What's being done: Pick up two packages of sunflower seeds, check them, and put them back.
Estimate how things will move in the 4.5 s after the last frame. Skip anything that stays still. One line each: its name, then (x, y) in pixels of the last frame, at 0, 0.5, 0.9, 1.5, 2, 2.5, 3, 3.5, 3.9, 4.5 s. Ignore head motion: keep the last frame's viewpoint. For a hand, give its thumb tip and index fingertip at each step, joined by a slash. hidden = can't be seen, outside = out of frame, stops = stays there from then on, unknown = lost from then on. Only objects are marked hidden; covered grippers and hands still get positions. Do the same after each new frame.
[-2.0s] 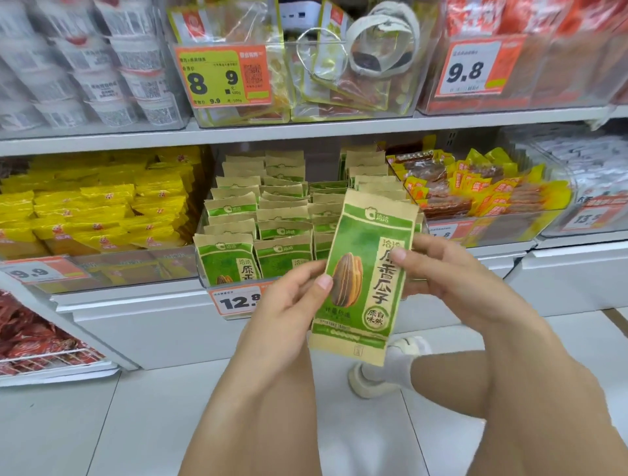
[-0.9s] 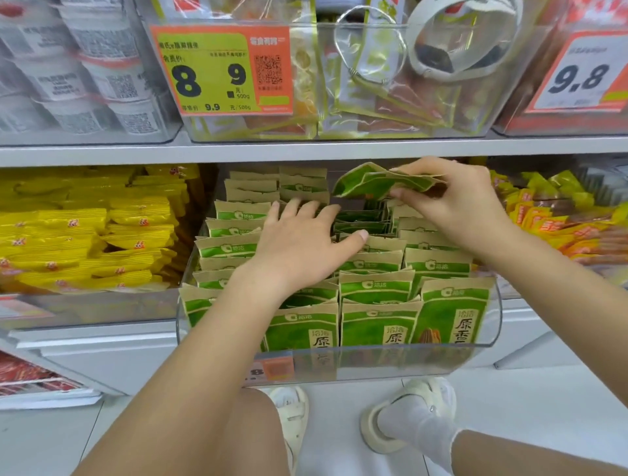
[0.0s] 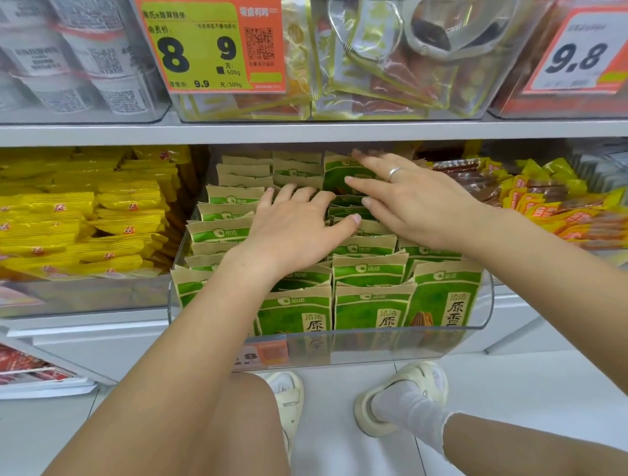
green sunflower seed packet: (341, 175) (338, 172) (346, 176) (346, 176) (346, 176) (346, 176) (360, 181) (365, 178) (355, 172) (341, 174)
green sunflower seed packet: hidden hidden (355, 204) (369, 188) (517, 141) (509, 164) (496, 168) (498, 166) (493, 164) (490, 169)
left hand: (358, 211)/(338, 187) (358, 212)/(336, 187) (357, 211)/(337, 189) (358, 211)/(334, 197) (345, 194)/(342, 181) (378, 188)/(355, 178) (338, 191)/(339, 188) (359, 183)/(357, 173) (376, 189)/(343, 167) (394, 191)/(362, 175)
right hand: (363, 195)/(345, 170) (345, 183)/(335, 172) (362, 196)/(365, 182) (408, 167)/(398, 159) (623, 76)/(593, 72) (558, 131)/(576, 129) (518, 160)/(518, 163) (522, 163)/(524, 165) (515, 160)/(510, 168) (506, 167)/(503, 169)

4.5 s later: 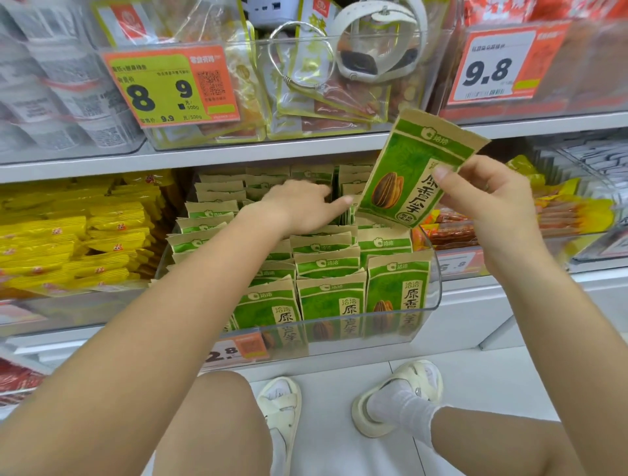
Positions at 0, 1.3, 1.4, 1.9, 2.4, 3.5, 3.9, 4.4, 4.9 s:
green sunflower seed packet: (414, 172) (340, 372) (333, 379) (349, 432) (380, 425) (303, 366) (357, 422) (349, 448) (346, 455)
left hand: (352, 196)/(328, 184) (320, 380)/(302, 371) (332, 403)/(311, 374) (346, 396)/(341, 412) (390, 467)/(365, 410) (325, 392)/(322, 361) (321, 416)/(350, 396) (353, 404)/(323, 394) (324, 396)/(327, 400)
right hand: (431, 170)/(431, 171) (345, 420)/(365, 362) (338, 434)/(355, 370) (358, 404)/(348, 398) (388, 376)/(372, 395) (329, 456)/(348, 433) (405, 391)/(368, 380) (373, 397)/(355, 399) (361, 401)/(347, 391)

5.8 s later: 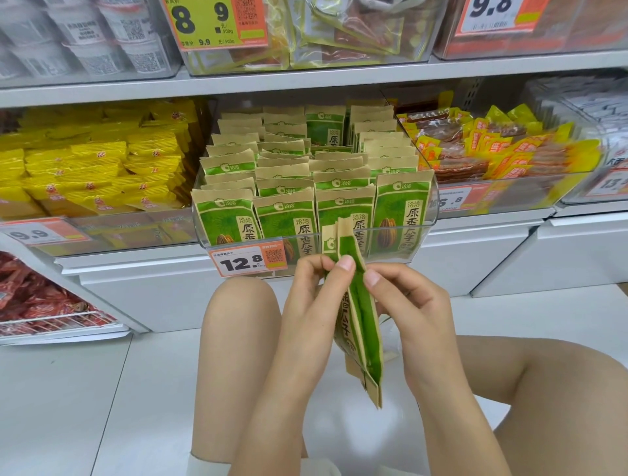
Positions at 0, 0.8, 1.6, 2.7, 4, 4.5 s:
green sunflower seed packet: (357, 312) (365, 259) (330, 235) (395, 174) (329, 136) (322, 135)
left hand: (353, 262)/(346, 270) (383, 293)/(351, 272) (333, 263)/(323, 258) (347, 150)/(365, 161) (337, 146)/(328, 157) (336, 147)/(326, 158)
right hand: (367, 276)/(352, 272) (388, 270)/(380, 262) (355, 282)/(355, 287) (431, 162)/(399, 154) (350, 118)/(344, 110) (333, 135)/(333, 126)

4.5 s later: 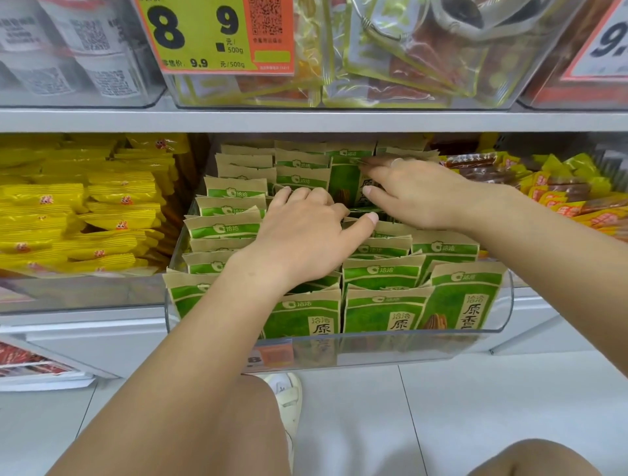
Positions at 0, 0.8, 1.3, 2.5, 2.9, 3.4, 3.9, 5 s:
green sunflower seed packet: hidden (360, 210) (367, 198) outside outside outside outside outside
left hand: (374, 211)/(352, 214) (367, 221)/(348, 204) (352, 223)/(338, 180) (407, 475)/(418, 466) outside/(394, 457) outside outside outside/(354, 426)
right hand: (364, 186)/(361, 170) (372, 211)/(357, 186) (392, 177)/(371, 175) (487, 474)/(426, 441) (486, 466)/(439, 438) outside outside outside

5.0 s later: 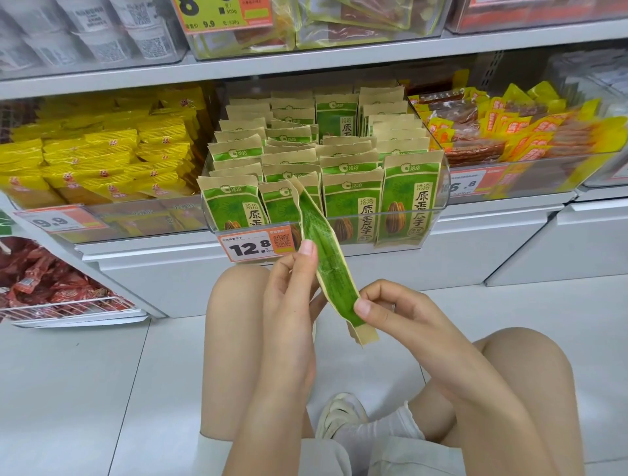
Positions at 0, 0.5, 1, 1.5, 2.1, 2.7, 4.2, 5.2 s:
green sunflower seed packet: (331, 260) (327, 244) (378, 293) (363, 299) (353, 304) (357, 307) (314, 250) (416, 42)
left hand: (309, 243)/(327, 252) (337, 243)/(331, 240) (362, 263)/(351, 253) (369, 267)/(343, 267) (339, 248)/(339, 268) (344, 256)/(348, 274) (353, 257)/(342, 242) (312, 99)/(300, 80)
right hand: (352, 301)/(352, 317) (348, 293)/(374, 278) (405, 259)/(398, 274) (384, 268)/(375, 279) (374, 273)/(365, 278) (368, 273)/(369, 295) (335, 314)/(340, 316) (436, 38)/(427, 29)

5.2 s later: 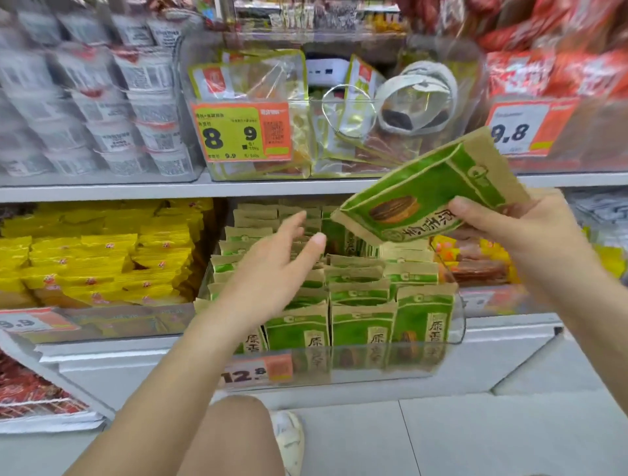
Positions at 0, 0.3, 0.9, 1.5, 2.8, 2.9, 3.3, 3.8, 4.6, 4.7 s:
green sunflower seed packet: (432, 194) (371, 218) (343, 239) (341, 221) hidden hidden hidden (357, 268) stops
green sunflower seed packet: hidden hidden hidden (347, 249) (370, 204) (370, 207) (390, 335) outside outside outside
left hand: (327, 233)/(314, 206) (342, 259)/(323, 229) (338, 255)/(326, 227) (338, 256)/(325, 227) (357, 230)/(337, 187) (367, 234)/(360, 208) (382, 342)/(382, 313) (359, 433)/(363, 409) outside outside
right hand: (458, 205)/(450, 197) (385, 218)/(377, 202) (357, 218)/(363, 208) (332, 235)/(338, 211) (418, 173)/(400, 165) (413, 179)/(392, 169) (418, 283)/(403, 278) (425, 443)/(403, 443) (426, 431)/(417, 469) (434, 435)/(417, 462)

